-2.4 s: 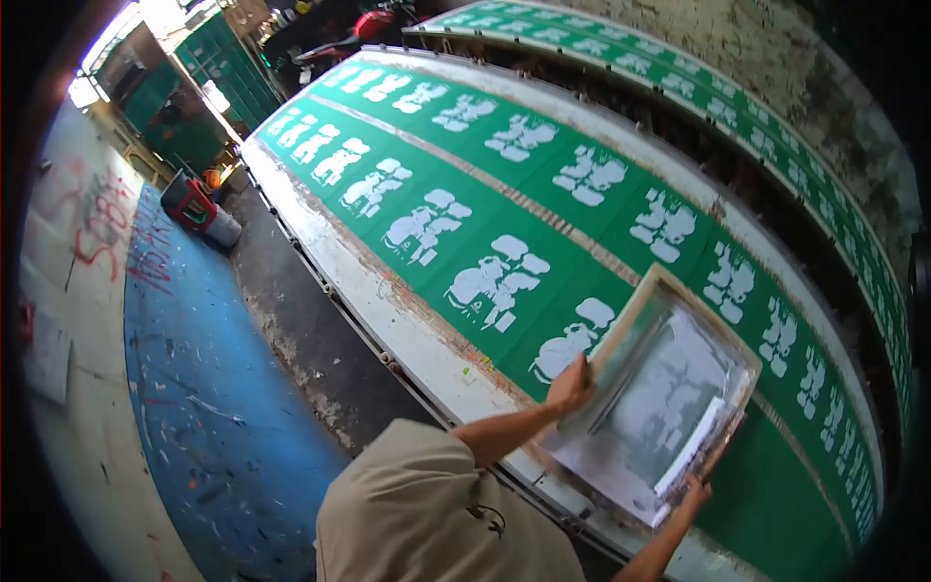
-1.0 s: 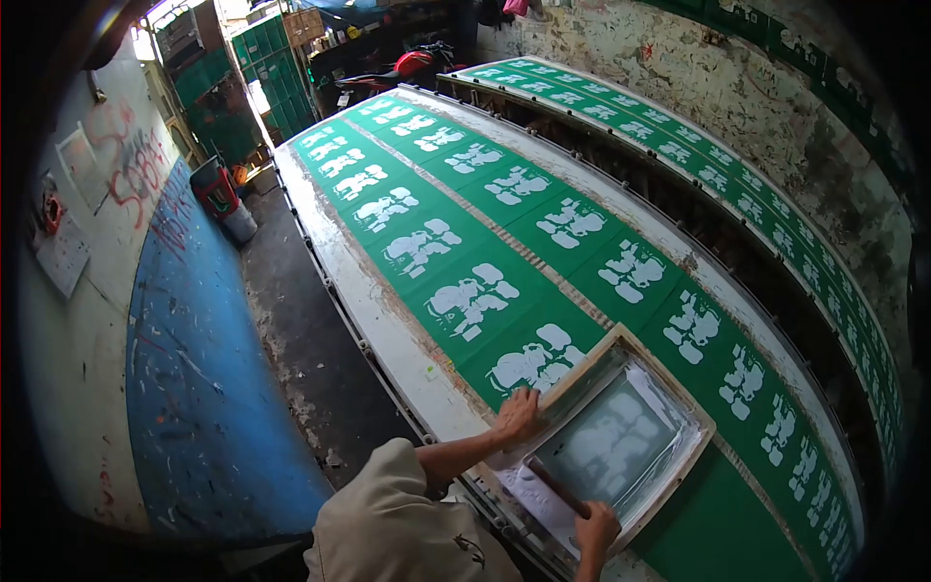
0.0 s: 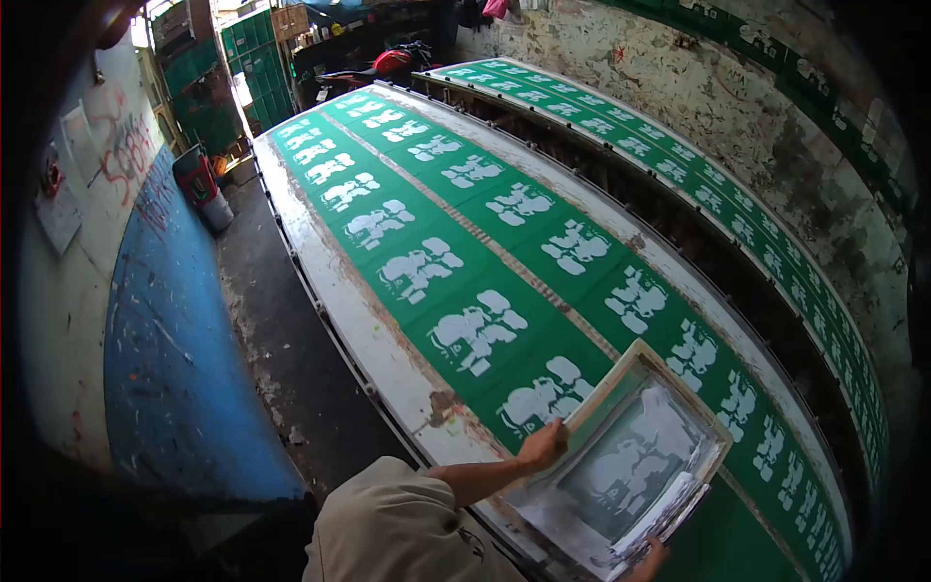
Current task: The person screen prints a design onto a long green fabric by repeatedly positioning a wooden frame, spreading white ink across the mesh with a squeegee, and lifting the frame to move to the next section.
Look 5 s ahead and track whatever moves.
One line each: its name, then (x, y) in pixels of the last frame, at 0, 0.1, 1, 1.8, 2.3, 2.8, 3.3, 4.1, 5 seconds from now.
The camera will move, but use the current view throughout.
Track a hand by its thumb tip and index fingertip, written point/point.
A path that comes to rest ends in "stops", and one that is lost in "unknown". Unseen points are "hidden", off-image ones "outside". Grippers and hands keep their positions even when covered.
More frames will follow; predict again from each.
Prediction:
wooden screen printing frame: (626, 463) (627, 471) (618, 471) (615, 466) (675, 511) (685, 523) (686, 527) (683, 524) (715, 567)
wooden squeegee: (666, 521) (663, 538) (581, 514) (644, 450) (705, 548) (676, 561) (648, 564) (691, 508) outside
left hand: (563, 443)/(559, 428) (561, 451)/(558, 435) (563, 499)/(564, 485) (560, 454)/(556, 435) (629, 504)/(626, 487) (641, 525)/(643, 505) (642, 559)/(643, 546) (628, 522)/(625, 509) (679, 566)/(683, 554)
right hand: (586, 557)/(602, 546) (593, 570)/(608, 559) (598, 531)/(607, 522) (657, 477)/(663, 469) (693, 571)/(693, 570) outside/(686, 579) (655, 579)/(666, 567) (703, 526)/(708, 517) outside

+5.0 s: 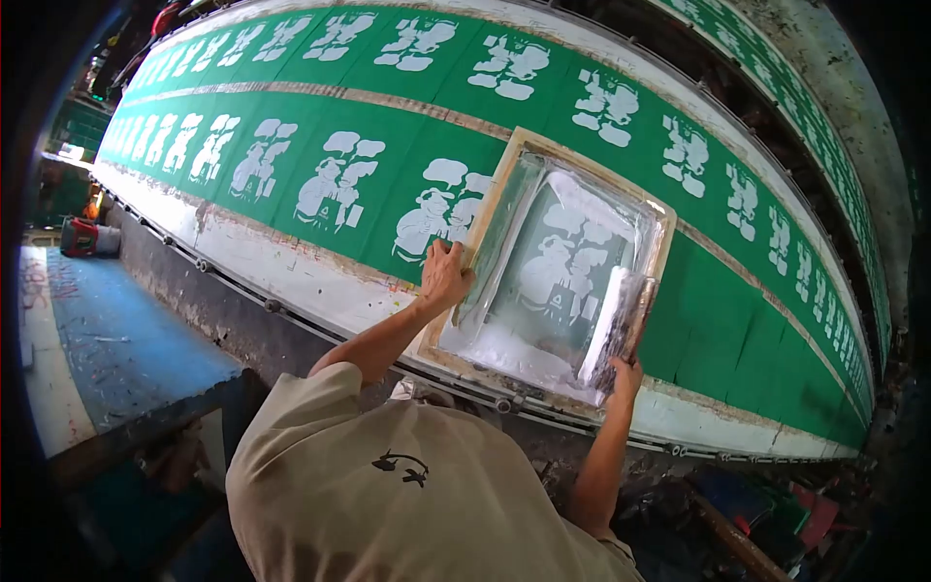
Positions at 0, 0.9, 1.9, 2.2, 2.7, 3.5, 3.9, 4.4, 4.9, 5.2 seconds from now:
wooden screen printing frame: (553, 271) (562, 277) (638, 294) (669, 327) (676, 309) (661, 323) (663, 314) (726, 343) (717, 343) (717, 343)
wooden squeegee: (626, 329) (521, 353) (689, 332) (707, 368) (690, 258) (626, 406) (683, 278) (759, 378) (727, 349) (730, 327)
left hand: (466, 271)/(459, 250) (485, 349)/(485, 329) (558, 280)/(547, 263) (594, 314)/(588, 299) (677, 259)/(672, 242) (586, 318)/(580, 307) (598, 313)/(587, 297) (685, 350)/(681, 337) (729, 340)/(728, 324) (722, 327)/(722, 318)
right hand: (610, 357)/(625, 346) (557, 374)/(562, 358) (676, 360)/(684, 350) (695, 388)/(702, 379) (700, 287)/(703, 279) (654, 412)/(657, 399) (701, 308)/(706, 297) (747, 395)/(753, 385) (744, 365)/(749, 356) (735, 342)/(741, 332)

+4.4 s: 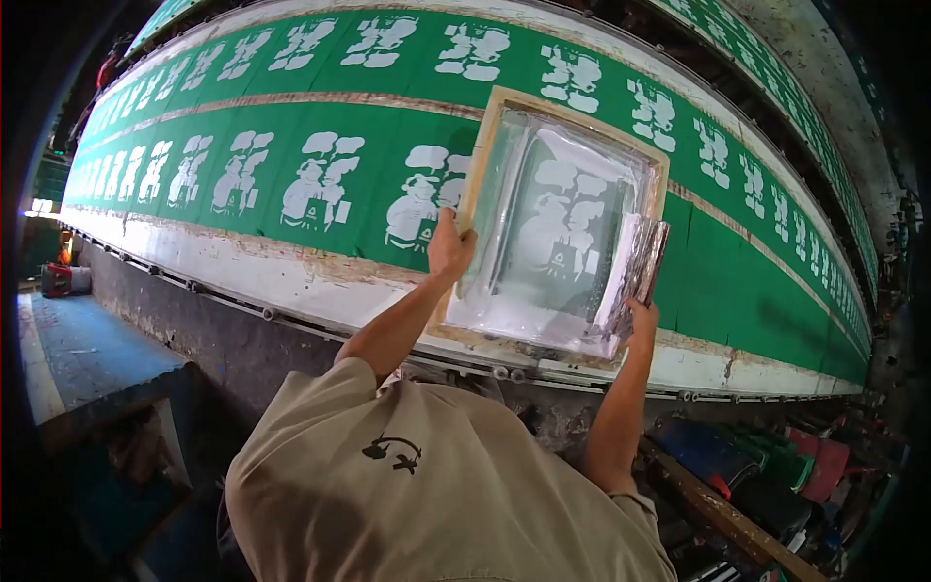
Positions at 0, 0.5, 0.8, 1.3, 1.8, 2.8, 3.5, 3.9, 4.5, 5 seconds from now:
wooden screen printing frame: (559, 226) (548, 230) (548, 230) (550, 244) (547, 232) (635, 266) (635, 266) (639, 263) (688, 269) (710, 294)
wooden squeegee: (642, 271) (561, 232) (554, 202) (530, 324) (569, 183) (665, 286) (637, 347) (641, 315) (735, 302) (738, 326)
left hand: (467, 233)/(454, 218) (527, 207)/(517, 187) (530, 200)/(523, 188) (475, 252)/(458, 241) (468, 240)/(451, 226) (630, 253)/(622, 235) (621, 354)/(620, 335) (589, 281)/(578, 268) (653, 275)/(641, 265) (678, 305)/(673, 291)
right hand: (625, 296)/(639, 284) (598, 250)/(600, 236) (583, 226)/(587, 211) (572, 343)/(568, 327) (602, 215)/(603, 197) (689, 303)/(692, 292) (660, 353)/(665, 340) (672, 325)/(671, 311) (730, 322)/(731, 313) (735, 347)/(739, 338)

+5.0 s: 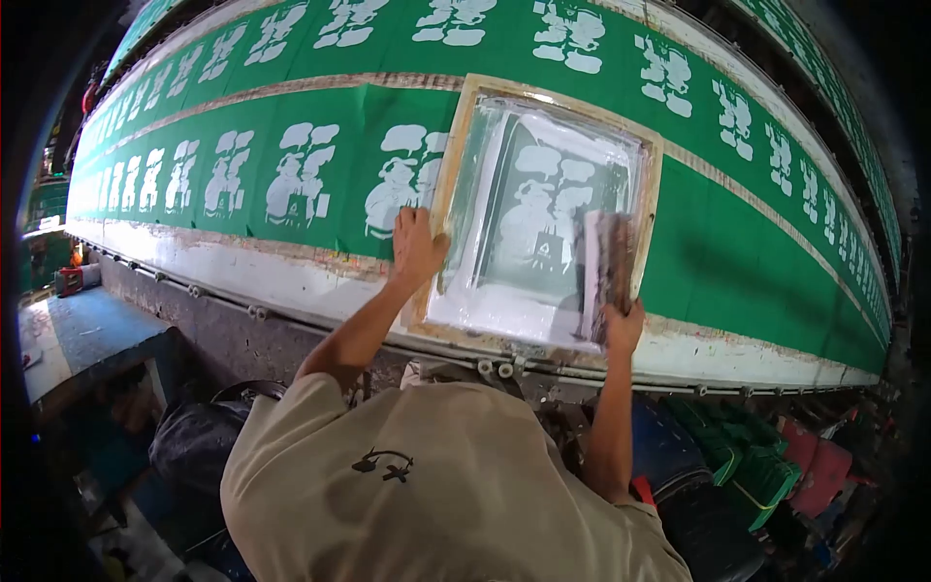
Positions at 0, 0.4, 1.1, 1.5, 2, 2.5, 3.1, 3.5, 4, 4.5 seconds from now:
wooden screen printing frame: (541, 218) (544, 204) (543, 227) (539, 210) (656, 238) (651, 248) (651, 248) (645, 246) (646, 245) (713, 271)
wooden squeegee: (614, 271) (555, 137) (516, 331) (557, 150) (721, 276) (664, 268) (639, 344) (638, 344) (702, 255) (767, 323)
left hand: (446, 234)/(429, 216) (533, 142)/(519, 128) (436, 229)/(421, 217) (443, 231)/(430, 218) (588, 249)/(574, 232) (636, 250)/(628, 222) (617, 351)/(616, 332) (582, 268)/(570, 251) (598, 261)/(586, 246) (690, 292)/(683, 276)
right hand: (605, 305)/(620, 291) (592, 163)/(592, 154) (562, 345)/(557, 327) (599, 187)/(597, 166) (712, 303)/(713, 292) (696, 296)/(701, 278) (663, 349)/(667, 336) (669, 352)/(667, 336) (714, 286)/(715, 274) (760, 342)/(760, 332)

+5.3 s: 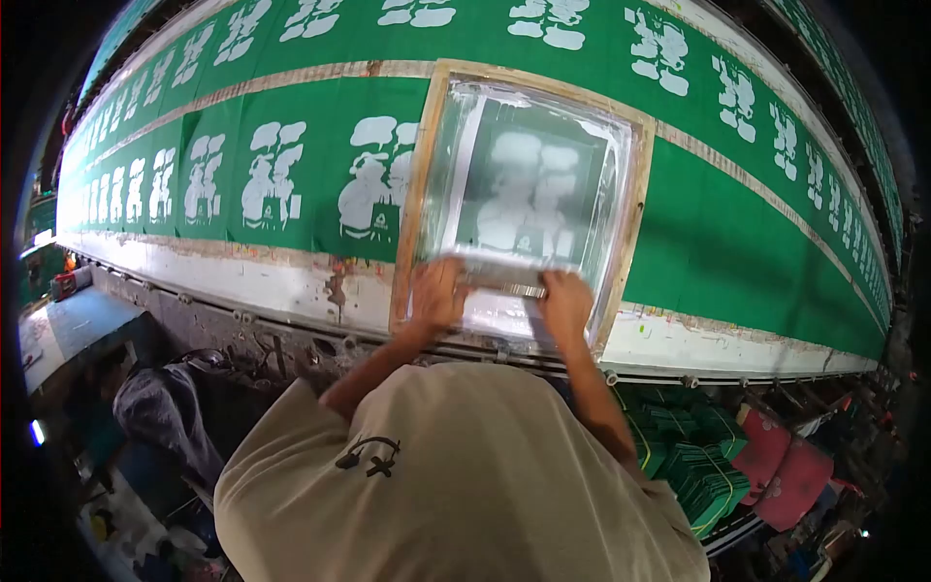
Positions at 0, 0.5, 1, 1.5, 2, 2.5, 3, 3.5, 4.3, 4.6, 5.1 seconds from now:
wooden screen printing frame: (527, 204) (527, 204) (522, 210) (519, 206) (516, 213) (515, 214) (512, 210) (628, 230) (635, 241) stops
wooden squeegee: (502, 281) (502, 301) (629, 182) (507, 109) (484, 230) (477, 339) (540, 161) (710, 271) (672, 185) (626, 339) (642, 294)
left hand: (471, 277)/(463, 256) (459, 298)/(451, 279) (420, 245)/(405, 218) (415, 248)/(403, 190) (403, 211)/(411, 190) (400, 207)/(415, 198) (420, 221)/(402, 206) (571, 241)/(554, 231) (650, 185)/(645, 170) (606, 339)/(603, 324) (572, 260)/(559, 250)
right hand: (545, 285)/(546, 270) (541, 313)/(540, 297) (621, 211)/(627, 203) (549, 142)/(542, 126) (548, 225)/(525, 215) (526, 352)/(523, 334) (577, 206)/(576, 186) (702, 300)/(702, 289) (690, 208)/(693, 201) (650, 343)/(656, 330) (669, 307)/(672, 293)

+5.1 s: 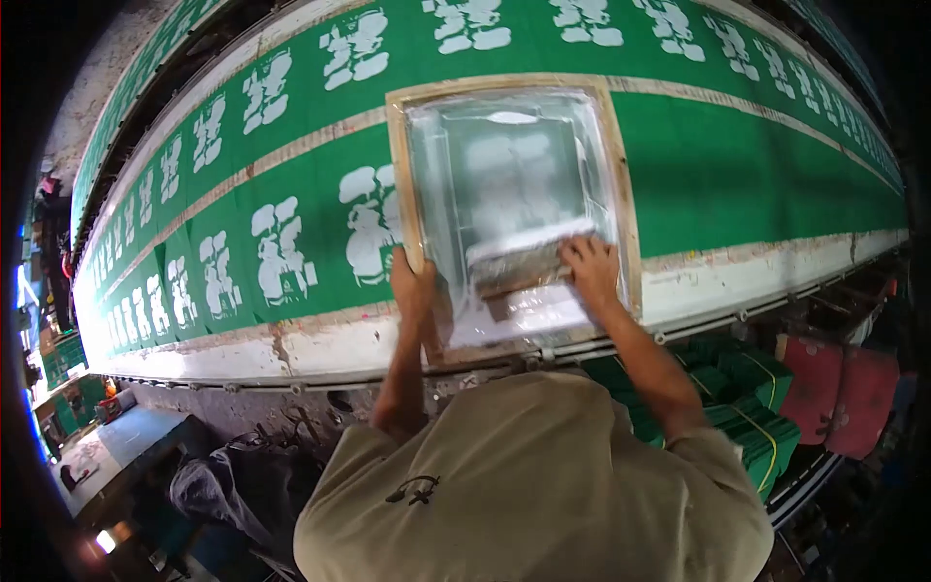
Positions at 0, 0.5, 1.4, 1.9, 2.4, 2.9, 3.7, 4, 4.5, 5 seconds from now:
wooden screen printing frame: (514, 212) (548, 198) (633, 201) (633, 201) (635, 197) (685, 177) (715, 192) (715, 192) (704, 195) (710, 190)
wooden squeegee: (527, 263) (644, 211) (641, 108) (662, 281) (649, 180) (755, 195) (733, 118) (745, 254) (744, 279) (765, 195)
left hand: (427, 260)/(412, 256) (469, 234)/(447, 224) (621, 120)/(608, 103) (629, 290)/(621, 275) (581, 240)/(566, 235) (660, 207)/(644, 193) (728, 131)/(715, 120) (736, 261)/(728, 246) (684, 227)/(674, 220) (708, 215)/(695, 205)
right hand: (572, 265)/(560, 248) (653, 237)/(654, 218) (671, 128)/(669, 122) (693, 277)/(688, 268) (685, 189)/(677, 172) (760, 222)/(756, 214) (751, 135)/(749, 133) (759, 250)/(758, 244) (764, 273)/(759, 263) (777, 214)/(778, 201)

